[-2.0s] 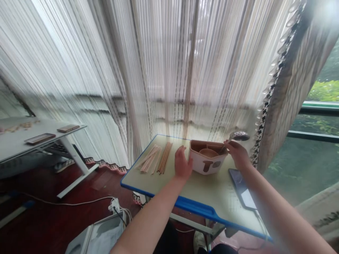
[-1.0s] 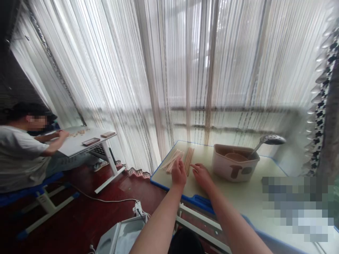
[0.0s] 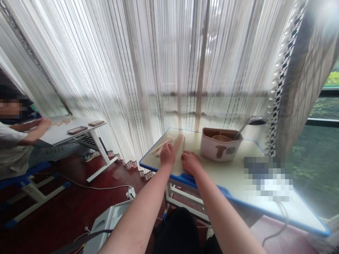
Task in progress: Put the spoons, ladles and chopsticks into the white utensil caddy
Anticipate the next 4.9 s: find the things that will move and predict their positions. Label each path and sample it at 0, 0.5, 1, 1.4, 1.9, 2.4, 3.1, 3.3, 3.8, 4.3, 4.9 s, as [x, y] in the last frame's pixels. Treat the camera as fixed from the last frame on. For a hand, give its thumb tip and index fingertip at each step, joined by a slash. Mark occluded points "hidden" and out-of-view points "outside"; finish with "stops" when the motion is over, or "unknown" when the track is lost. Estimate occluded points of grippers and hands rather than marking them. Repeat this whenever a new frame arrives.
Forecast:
brown wooden chopstick: [181, 148] [191, 149] [197, 148] [202, 151] [194, 147] [194, 139] [185, 128] [202, 115] [246, 98] [231, 106] [223, 111]
left hand: [171, 144]/[171, 145] [172, 147]/[172, 142] [186, 155]/[185, 144] [186, 154]/[188, 149] [185, 152]/[186, 150] [184, 150]/[186, 147] [185, 144]/[185, 143] [198, 134]/[198, 134] [229, 121]/[229, 121] [227, 125]/[228, 126] [224, 125]/[224, 126]
right hand: [185, 159]/[181, 158] [188, 150]/[184, 147] [197, 149]/[194, 147] [206, 147]/[202, 148] [199, 146]/[199, 144] [191, 142]/[188, 141] [188, 123]/[184, 124] [208, 111]/[205, 113] [251, 96]/[246, 96] [239, 101]/[236, 102] [230, 107]/[227, 108]

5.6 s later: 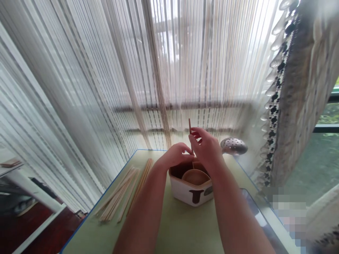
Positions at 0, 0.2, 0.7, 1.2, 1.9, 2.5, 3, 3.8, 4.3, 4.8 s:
brown wooden chopstick: [191, 139] [192, 142] [193, 147] [194, 151] stops
brown wooden chopstick: hidden hidden hidden hidden [110, 211] [125, 232] outside hidden hidden hidden
left hand: [195, 158]/[195, 158] [195, 157]/[196, 154] [195, 158]/[196, 157] [187, 158]/[186, 149] [133, 211]/[134, 207] [126, 217]/[132, 213] outside outside outside outside/[82, 251]
right hand: [192, 136]/[190, 131] [193, 137]/[189, 133] [193, 136]/[189, 129] [196, 138]/[190, 133] [130, 200]/[125, 178] [160, 222]/[159, 209] [144, 227]/[139, 212] outside/[128, 243] outside/[130, 251] [131, 253]/[128, 247]

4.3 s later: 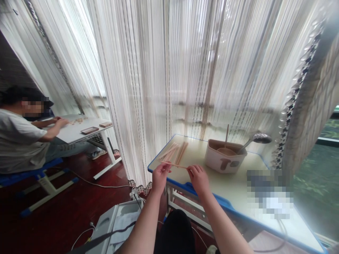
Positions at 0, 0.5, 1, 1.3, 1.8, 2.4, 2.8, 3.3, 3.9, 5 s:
brown wooden chopstick: [177, 166] [177, 159] [193, 148] [193, 148] [210, 129] [232, 111] [228, 115] [228, 121] [228, 126] [226, 135]
left hand: [170, 165]/[169, 163] [173, 160]/[173, 158] [195, 154]/[195, 152] [196, 159]/[196, 157] [214, 144]/[212, 142] [235, 124]/[234, 121] [232, 126]/[230, 124] [232, 124]/[228, 121] [234, 127]/[231, 126] [231, 123]/[228, 123]
right hand: [189, 170]/[188, 170] [190, 169]/[187, 168] [196, 165]/[194, 165] [197, 165]/[194, 164] [215, 151]/[212, 152] [234, 129]/[232, 130] [229, 132]/[229, 133] [232, 136]/[230, 136] [230, 139]/[229, 140] [231, 140]/[229, 141]

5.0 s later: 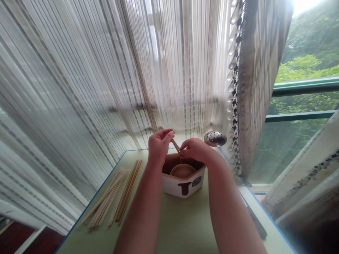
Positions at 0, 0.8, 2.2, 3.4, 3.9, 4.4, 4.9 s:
brown wooden chopstick: hidden hidden [121, 202] [125, 223] [135, 211] [128, 215] [139, 198]
left hand: [173, 131]/[173, 130] [142, 134]/[142, 126] [107, 231]/[115, 223] [100, 246]/[104, 232] [106, 251]/[113, 242] [99, 249]/[89, 242] [122, 233]/[117, 217]
right hand: [182, 152]/[181, 152] [178, 145]/[177, 144] [139, 228]/[138, 217] [142, 213]/[145, 193] [142, 211]/[142, 194] [134, 210]/[135, 204] [137, 215]/[140, 201]

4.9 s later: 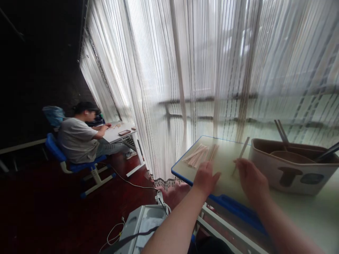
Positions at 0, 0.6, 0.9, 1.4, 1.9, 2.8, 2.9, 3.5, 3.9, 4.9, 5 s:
brown wooden chopstick: [240, 156] [243, 153] [236, 153] [237, 163] [234, 160] [324, 86] [322, 89] [310, 102] [311, 101] [289, 122] [291, 124]
left hand: [221, 173]/[217, 163] [223, 178]/[224, 173] [220, 176]/[222, 175] [219, 175]/[223, 174] [221, 172]/[224, 174] [271, 129]/[271, 128] [273, 122]/[271, 121] [289, 107]/[286, 104] [287, 108]/[288, 103] [289, 112]/[286, 114] [288, 111]/[285, 113]
right hand: [239, 165]/[239, 160] [236, 165]/[235, 161] [233, 165]/[233, 160] [234, 167]/[234, 164] [229, 165]/[226, 164] [307, 108]/[304, 108] [308, 110]/[305, 110] [310, 115]/[303, 113] [309, 115]/[303, 113] [298, 133]/[291, 135] [298, 135]/[292, 137]

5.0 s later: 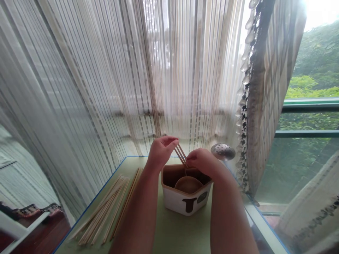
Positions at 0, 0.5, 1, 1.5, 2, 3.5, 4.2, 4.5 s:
left hand: [178, 141]/[178, 141] [177, 144]/[176, 142] [175, 146]/[176, 145] [176, 145]/[176, 144] [182, 150]/[181, 148] [176, 142]/[173, 136] [90, 228]/[96, 214] [90, 238]/[95, 224]
right hand: [189, 161]/[186, 163] [188, 163]/[186, 163] [182, 160]/[182, 161] [183, 160]/[183, 161] [187, 164]/[187, 166] [187, 160]/[189, 157] [120, 231]/[119, 213] outside/[105, 238]

